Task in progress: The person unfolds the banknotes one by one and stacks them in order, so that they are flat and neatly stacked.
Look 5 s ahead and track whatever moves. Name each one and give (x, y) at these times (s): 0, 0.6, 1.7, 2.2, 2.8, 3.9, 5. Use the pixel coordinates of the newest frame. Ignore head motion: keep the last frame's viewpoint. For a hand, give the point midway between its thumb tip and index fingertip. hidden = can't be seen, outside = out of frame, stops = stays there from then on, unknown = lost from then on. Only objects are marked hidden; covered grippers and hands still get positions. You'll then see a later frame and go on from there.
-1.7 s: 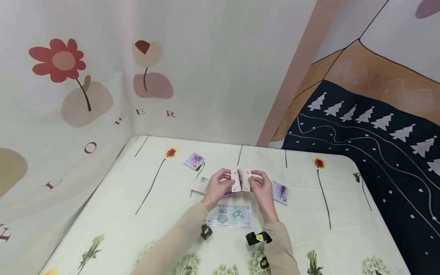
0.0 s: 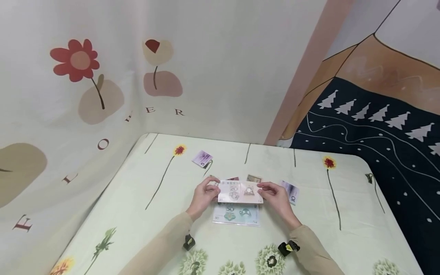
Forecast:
pinkish-brown 20 banknote: (240, 192) (243, 198) (237, 209) (237, 209) (235, 209) stops
left hand: (213, 186) (214, 196) (211, 208) (211, 209) (211, 209) (239, 210) (264, 205)
right hand: (253, 189) (253, 199) (248, 210) (248, 211) (248, 212) (266, 202) (286, 192)

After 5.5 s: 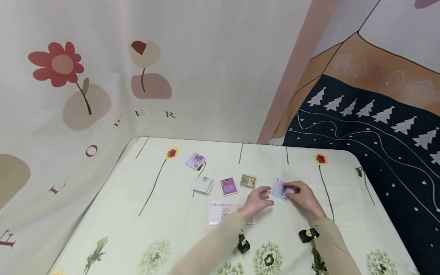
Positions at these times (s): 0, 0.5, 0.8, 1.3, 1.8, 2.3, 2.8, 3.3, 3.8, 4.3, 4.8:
blue 10 banknote: (280, 190) (281, 190) (280, 189) (279, 189) (276, 188) (270, 188) (271, 191) (266, 192) (262, 194) (257, 195) (253, 193)
left hand: (267, 196) (270, 195) (272, 194) (270, 192) (267, 190) (264, 185) (262, 186) (256, 184) (249, 187) (240, 187) (230, 187)
right hand: (280, 190) (280, 190) (280, 190) (276, 195) (272, 195) (266, 192) stops

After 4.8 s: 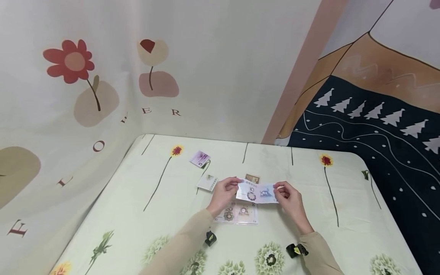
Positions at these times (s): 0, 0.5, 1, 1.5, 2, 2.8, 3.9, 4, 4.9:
blue 10 banknote: (256, 192) (251, 194) (245, 197) (238, 203) (237, 210) (236, 212) (235, 212) (235, 212) (231, 212)
left hand: (234, 186) (227, 188) (220, 193) (213, 199) (211, 206) (210, 208) (210, 208) (210, 208) (195, 190)
right hand: (269, 190) (263, 192) (257, 195) (250, 200) (247, 207) (245, 209) (245, 209) (245, 209) (229, 194)

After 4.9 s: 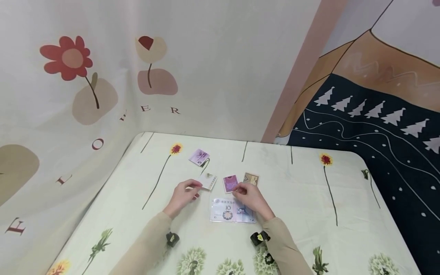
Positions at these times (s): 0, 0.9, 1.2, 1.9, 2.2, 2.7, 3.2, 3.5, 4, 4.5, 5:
purple 5 banknote: (199, 157) (199, 157) (200, 157) (203, 159) (203, 160) (203, 160) (205, 160) (207, 159) (215, 158) (220, 162) (227, 168)
left hand: (194, 188) (183, 161) (189, 159) (191, 166) (192, 165) (191, 162) (195, 158) (199, 155) (208, 156) (214, 162) (222, 168)
right hand: (227, 193) (211, 166) (210, 166) (204, 164) (202, 165) (202, 167) (203, 168) (205, 166) (207, 163) (214, 169) (221, 175)

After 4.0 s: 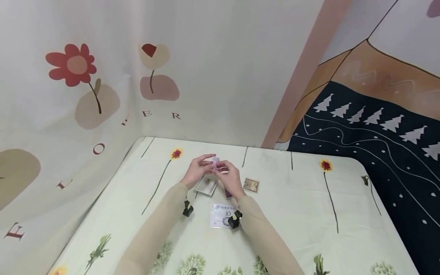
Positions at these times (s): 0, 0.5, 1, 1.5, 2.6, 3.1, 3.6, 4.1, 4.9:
purple 5 banknote: (215, 163) (221, 167) (227, 172) (234, 176) (236, 184) (234, 192) (237, 194) (238, 197) (234, 212)
left hand: (208, 161) (215, 167) (222, 173) (228, 176) (225, 179) (218, 184) (215, 189) (214, 195) (210, 209)
right hand: (208, 168) (214, 174) (222, 180) (227, 180) (238, 182) (240, 188) (247, 192) (248, 195) (245, 209)

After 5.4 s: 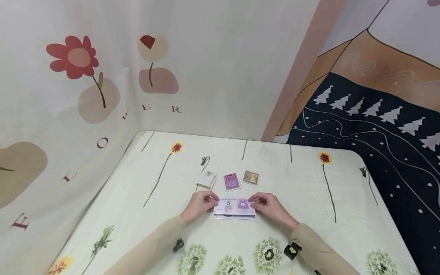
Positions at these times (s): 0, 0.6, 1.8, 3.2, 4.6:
left hand: (212, 204) (212, 204) (210, 205) (194, 176) (196, 180)
right hand: (244, 203) (243, 205) (244, 205) (218, 182) (204, 179)

